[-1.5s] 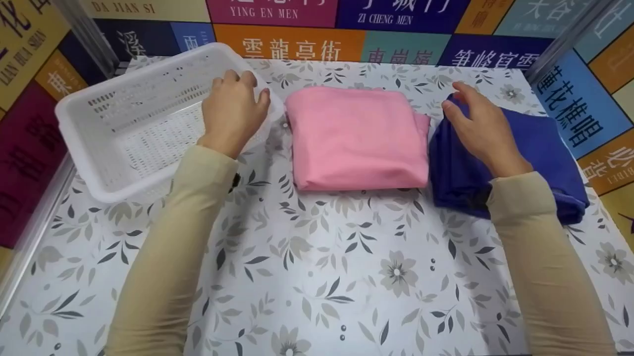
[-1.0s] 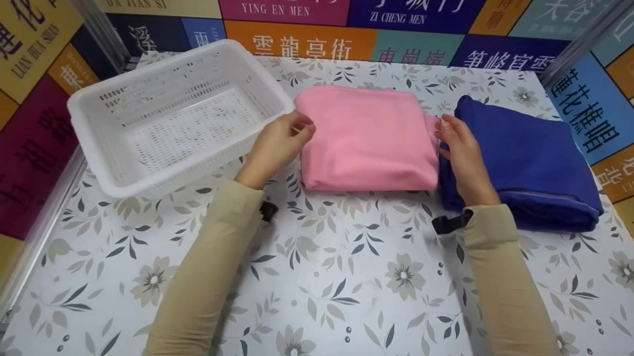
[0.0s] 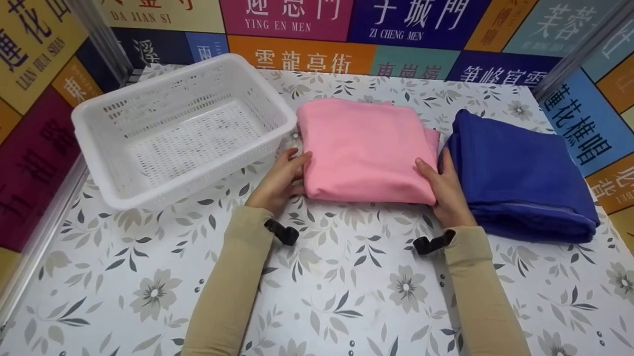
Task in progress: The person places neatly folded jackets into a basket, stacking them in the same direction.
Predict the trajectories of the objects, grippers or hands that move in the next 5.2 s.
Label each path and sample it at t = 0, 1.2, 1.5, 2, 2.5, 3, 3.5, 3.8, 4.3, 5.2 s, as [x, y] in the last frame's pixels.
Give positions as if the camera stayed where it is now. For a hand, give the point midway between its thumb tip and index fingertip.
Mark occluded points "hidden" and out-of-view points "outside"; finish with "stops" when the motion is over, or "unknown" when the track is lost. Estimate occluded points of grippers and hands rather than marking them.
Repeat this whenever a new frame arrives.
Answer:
folded pink jacket: [366, 151] [357, 147] [355, 146] [356, 145] [357, 139] [356, 139] [363, 136] [365, 133] [368, 131] [362, 108]
left hand: [311, 147] [303, 143] [300, 140] [301, 141] [309, 145] [312, 148] [314, 148] [315, 146] [316, 145] [303, 123]
right hand: [438, 149] [416, 154] [403, 160] [407, 152] [429, 150] [407, 162] [414, 168] [417, 167] [421, 165] [423, 143]

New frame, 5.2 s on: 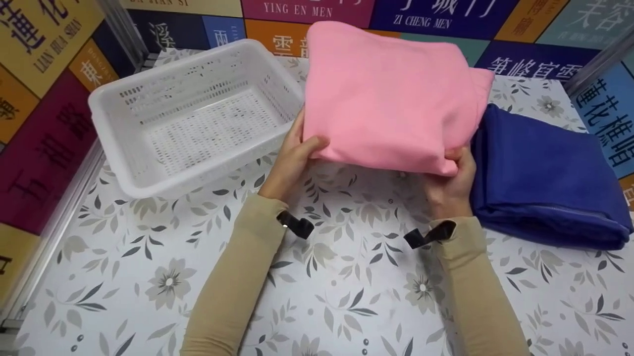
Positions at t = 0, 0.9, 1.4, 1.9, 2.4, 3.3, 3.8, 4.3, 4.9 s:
folded pink jacket: [388, 100] [368, 78] [342, 68] [318, 57] [300, 50] [263, 42] [244, 43] [230, 46] [216, 52]
left hand: [325, 114] [300, 96] [272, 89] [251, 81] [231, 75] [196, 71] [173, 73] [161, 75] [152, 80]
right hand: [451, 139] [437, 118] [416, 106] [401, 85] [385, 72] [355, 62] [338, 68] [329, 67] [309, 65]

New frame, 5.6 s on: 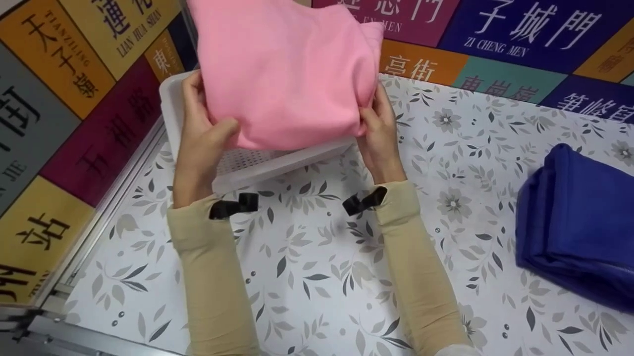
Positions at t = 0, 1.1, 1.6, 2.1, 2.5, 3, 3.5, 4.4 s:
folded pink jacket: [285, 75] [275, 92] [272, 96] [271, 108] [270, 112] [267, 116] stops
left hand: [233, 96] [233, 108] [234, 108] [237, 116] [237, 120] [237, 121] [239, 122] [243, 132]
right hand: [367, 86] [347, 91] [343, 93] [339, 95] [334, 97] [332, 93] [328, 86] [327, 108]

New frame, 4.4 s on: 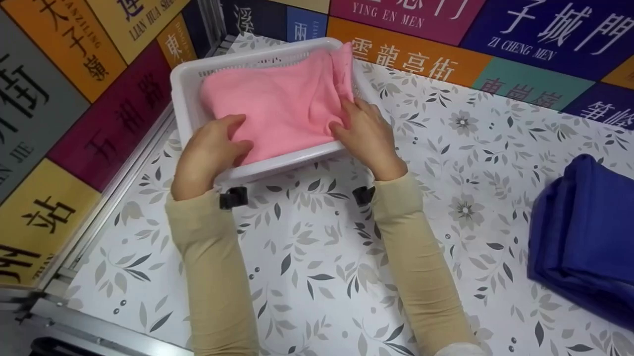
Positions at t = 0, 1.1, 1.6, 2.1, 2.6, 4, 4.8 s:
left hand: [254, 124] [263, 127] [284, 108] [305, 112] [325, 127] [416, 152] [469, 204]
right hand: [342, 105] [348, 113] [364, 112] [397, 132] [450, 160] [619, 168] outside

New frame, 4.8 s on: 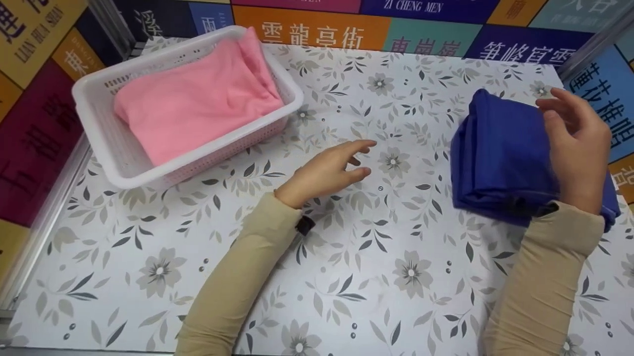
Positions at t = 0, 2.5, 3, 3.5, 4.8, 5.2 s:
folded blue jacket: [530, 160] hidden [470, 145] [462, 142] [418, 125] [412, 122]
left hand: [380, 152] [415, 152] [416, 145] [411, 140] [371, 120] [365, 121]

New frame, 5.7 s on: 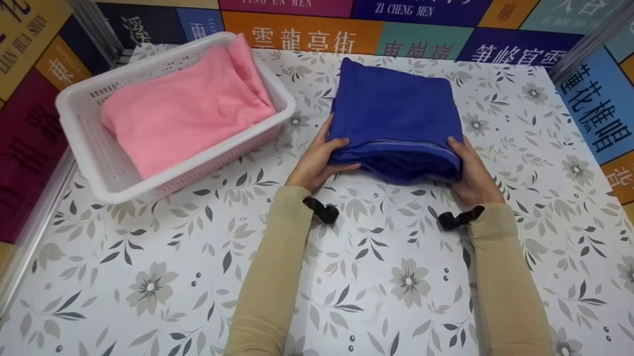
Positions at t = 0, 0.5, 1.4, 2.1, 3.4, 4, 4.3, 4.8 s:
folded blue jacket: [395, 122] [385, 118] [381, 114] [373, 93] [344, 53] [288, 43] [256, 36] [218, 43]
left hand: [347, 122] [337, 120] [333, 115] [317, 96] [271, 59] [200, 51] [163, 53] [129, 61]
right hand: [455, 129] [447, 129] [445, 120] [439, 104] [438, 64] [396, 54] [375, 50] [337, 52]

